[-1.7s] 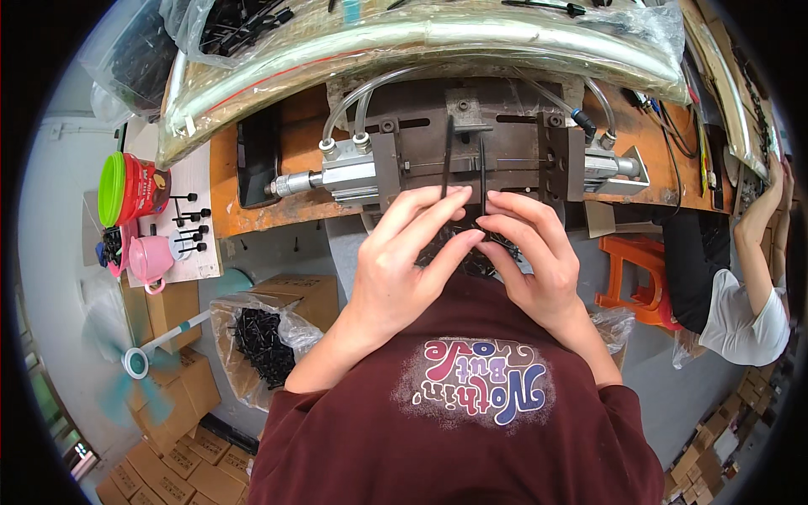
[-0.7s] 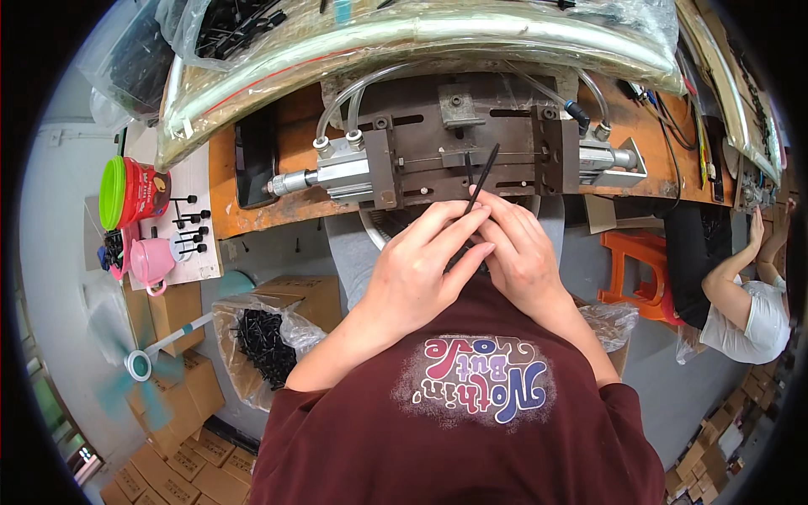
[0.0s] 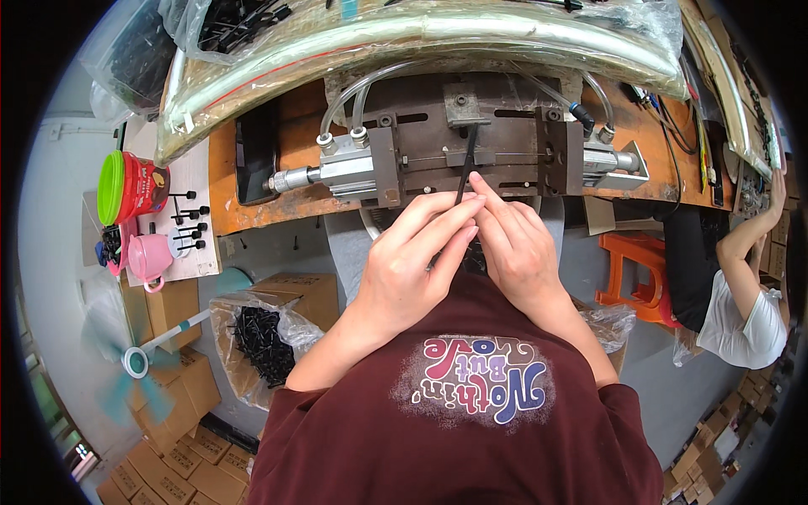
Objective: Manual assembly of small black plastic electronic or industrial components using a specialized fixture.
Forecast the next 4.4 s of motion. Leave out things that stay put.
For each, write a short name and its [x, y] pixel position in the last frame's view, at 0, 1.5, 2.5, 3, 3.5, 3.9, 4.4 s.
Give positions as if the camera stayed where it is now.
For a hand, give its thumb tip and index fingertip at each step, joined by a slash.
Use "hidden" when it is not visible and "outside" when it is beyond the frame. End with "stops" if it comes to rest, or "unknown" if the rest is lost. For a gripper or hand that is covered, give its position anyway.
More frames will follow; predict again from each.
left hand: [462, 232]/[476, 199] [471, 231]/[481, 201] [467, 226]/[478, 195] [468, 222]/[479, 181] [469, 231]/[470, 201] [465, 235]/[467, 204] [471, 240]/[478, 217]
right hand: [482, 231]/[477, 206] [486, 225]/[480, 200] [480, 218]/[475, 192] [483, 219]/[474, 190] [483, 219]/[476, 197] [486, 242]/[484, 228] outside

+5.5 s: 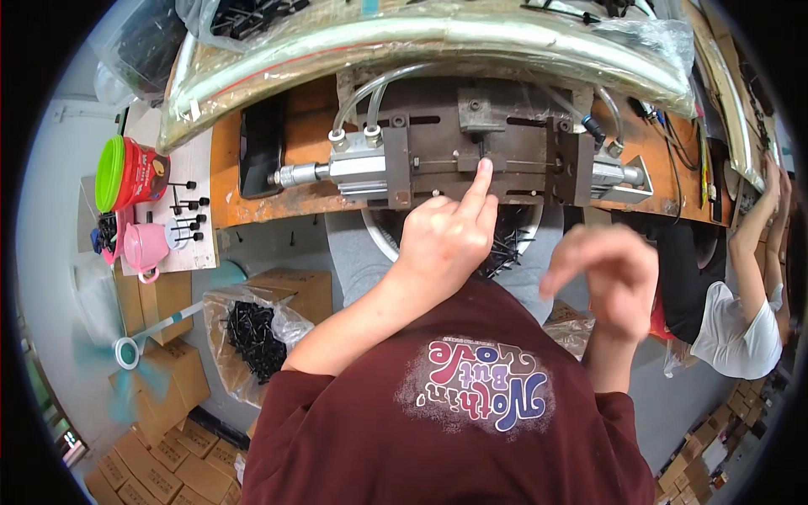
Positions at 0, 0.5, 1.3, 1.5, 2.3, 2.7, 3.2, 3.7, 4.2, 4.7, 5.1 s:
black plastic applicator wand: [482, 150] [485, 173] hidden hidden hidden hidden hidden hidden hidden hidden hidden
bunch of black plastic wands: hidden hidden outside outside [580, 145] [545, 249] [596, 219] [586, 222] [615, 209] [597, 253] [548, 260]
black plastic applicator wand: hidden hidden hidden hidden hidden [509, 191] [484, 156] [485, 151] hidden hidden hidden
black plastic applicator wand: hidden hidden hidden hidden hidden hidden hidden hidden [490, 199] [484, 154] [486, 168]
left hand: [477, 222]/[480, 203] [487, 251]/[489, 231] [474, 278]/[487, 250] [475, 278]/[487, 251] [474, 213]/[477, 133] [502, 256]/[508, 216] [478, 224]/[488, 202] [491, 233]/[504, 189] [485, 261]/[485, 237] [487, 223]/[487, 200] [530, 256]/[527, 217]
right hand: [619, 305]/[560, 247] outside outside outside [541, 138]/[545, 124] [519, 225]/[521, 188] [558, 205]/[585, 184] [573, 221]/[583, 194] [598, 203]/[609, 176] [565, 216]/[583, 198] [527, 249]/[530, 212]

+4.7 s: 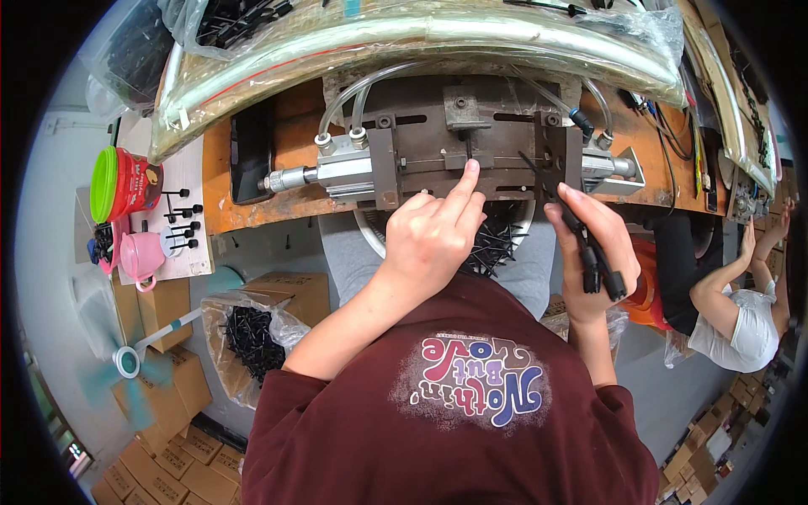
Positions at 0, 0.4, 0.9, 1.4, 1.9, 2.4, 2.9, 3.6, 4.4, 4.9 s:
bunch of black plastic wands: [586, 246] [537, 255] [563, 256] [544, 255] [572, 259] [580, 257] [524, 237] hidden hidden hidden
black plastic applicator wand: hidden [504, 191] [470, 158] [470, 154] hidden hidden hidden hidden hidden hidden
black plastic applicator wand: hidden hidden hidden hidden [472, 172] [469, 156] [470, 170] hidden hidden hidden
black plastic applicator wand: hidden hidden hidden hidden hidden hidden [511, 231] [469, 150] hidden hidden
black plastic applicator wand: hidden hidden hidden hidden hidden hidden hidden [552, 216] [466, 149] [468, 151]
left hand: [476, 220]/[474, 197] [518, 251]/[513, 213] [466, 226]/[473, 207] [472, 222]/[477, 199] [473, 243]/[474, 214] [472, 220]/[473, 199] [504, 271]/[511, 233] [472, 221]/[472, 199] outside [401, 3]/outside
right hand: [553, 210]/[569, 191] [515, 245]/[516, 207] [535, 210]/[536, 199] [531, 223]/[537, 201] [550, 201]/[548, 182] [551, 213]/[558, 193] [523, 221]/[519, 187] [527, 235]/[548, 210] [475, 216]/[475, 203] [470, 220]/[475, 201]

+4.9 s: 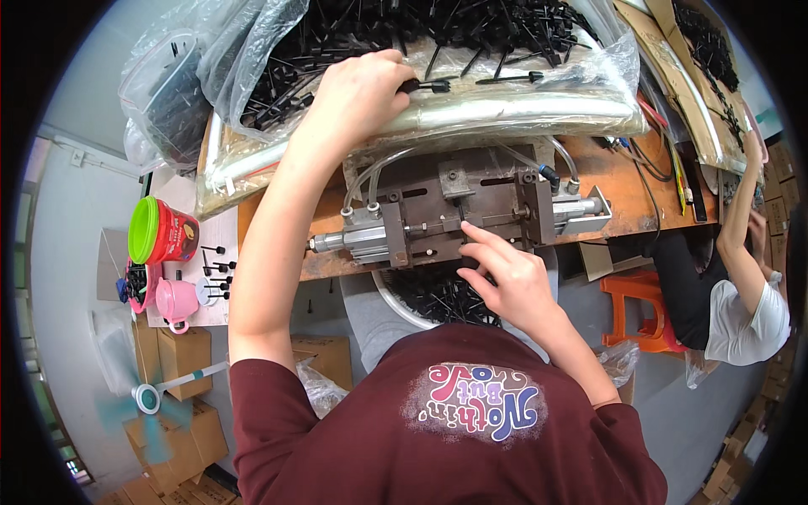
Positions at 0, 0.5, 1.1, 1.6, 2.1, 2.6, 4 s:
bunch of black plastic wands: [419, 86] [483, 216] [412, 228] [440, 252] hidden hidden hidden
black plastic applicator wand: hidden [502, 235] [462, 214] [460, 217] hidden hidden hidden
black plastic applicator wand: hidden hidden [414, 218] [450, 239] [462, 219] [463, 229] hidden
black plastic applicator wand: hidden hidden [401, 236] [434, 254] [434, 242] [432, 222] hidden
left hand: [399, 95]/[403, 75] [446, 231]/[473, 201] [428, 245]/[424, 213] [455, 267]/[454, 239] [452, 297]/[447, 249] [454, 291]/[452, 259] [481, 271]/[472, 238]
right hand: [468, 272]/[471, 255] [505, 256]/[503, 227] [475, 272]/[473, 260] [467, 290]/[465, 274] [480, 275]/[479, 265] [485, 243]/[491, 227] [502, 195]/[489, 207]

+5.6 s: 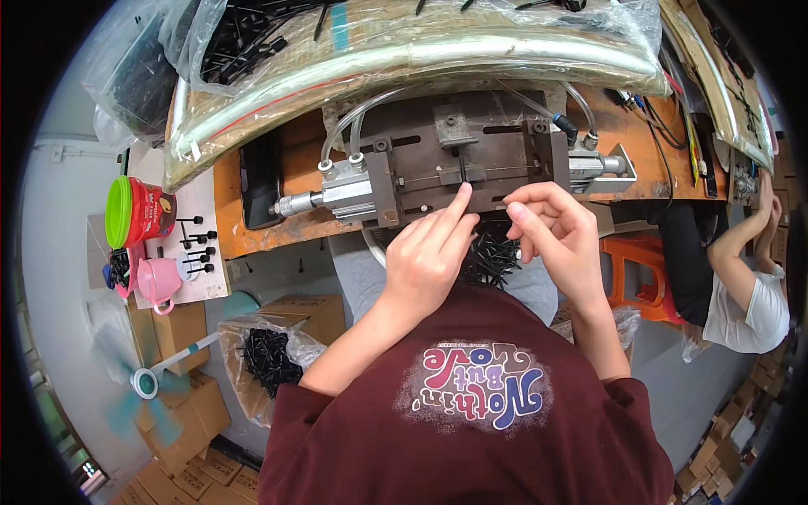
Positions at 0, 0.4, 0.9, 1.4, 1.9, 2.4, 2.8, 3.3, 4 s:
black plastic applicator wand: [463, 172] [462, 167] [472, 211] hidden hidden hidden hidden hidden hidden
bunch of black plastic wands: hidden hidden hidden hidden hidden hidden outside outside [547, 54]
left hand: [469, 235]/[472, 215] [466, 232]/[469, 213] [473, 286]/[474, 256] [463, 294]/[467, 246] [506, 262]/[525, 226] [462, 257]/[472, 225] [470, 261]/[484, 229] [469, 264]/[482, 232] [452, 201]/[424, 130]
right hand: [510, 210]/[508, 203] [588, 102]/[580, 99] outside outside outside outside [484, 19]/outside [509, 0]/outside [545, 33]/[526, 27]

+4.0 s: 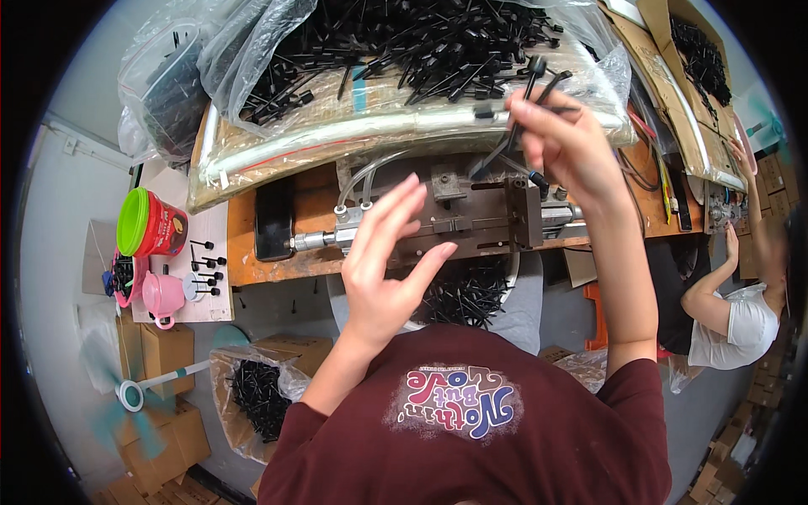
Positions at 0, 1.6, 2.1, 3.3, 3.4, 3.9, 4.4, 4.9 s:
bunch of black plastic wands: [520, 124] [534, 213] [540, 227] hidden hidden hidden hidden hidden
black plastic applicator wand: hidden [475, 271] [452, 217] hidden hidden hidden hidden hidden
black plastic applicator wand: hidden hidden hidden [531, 249] [519, 246] [460, 223] [451, 217] hidden
left hand: [442, 245]/[422, 187] [462, 310]/[472, 284] [456, 275]/[455, 257] [456, 271]/[458, 256] [456, 273]/[457, 256] [448, 344]/[452, 326] [460, 319]/[458, 297] [409, 311]/[393, 279]
right hand: [518, 107]/[505, 101] [524, 214]/[513, 217] [543, 221]/[528, 224] [514, 266]/[534, 212] [496, 278]/[515, 243] [468, 279]/[471, 265] [457, 275]/[459, 257] [473, 326]/[473, 278]

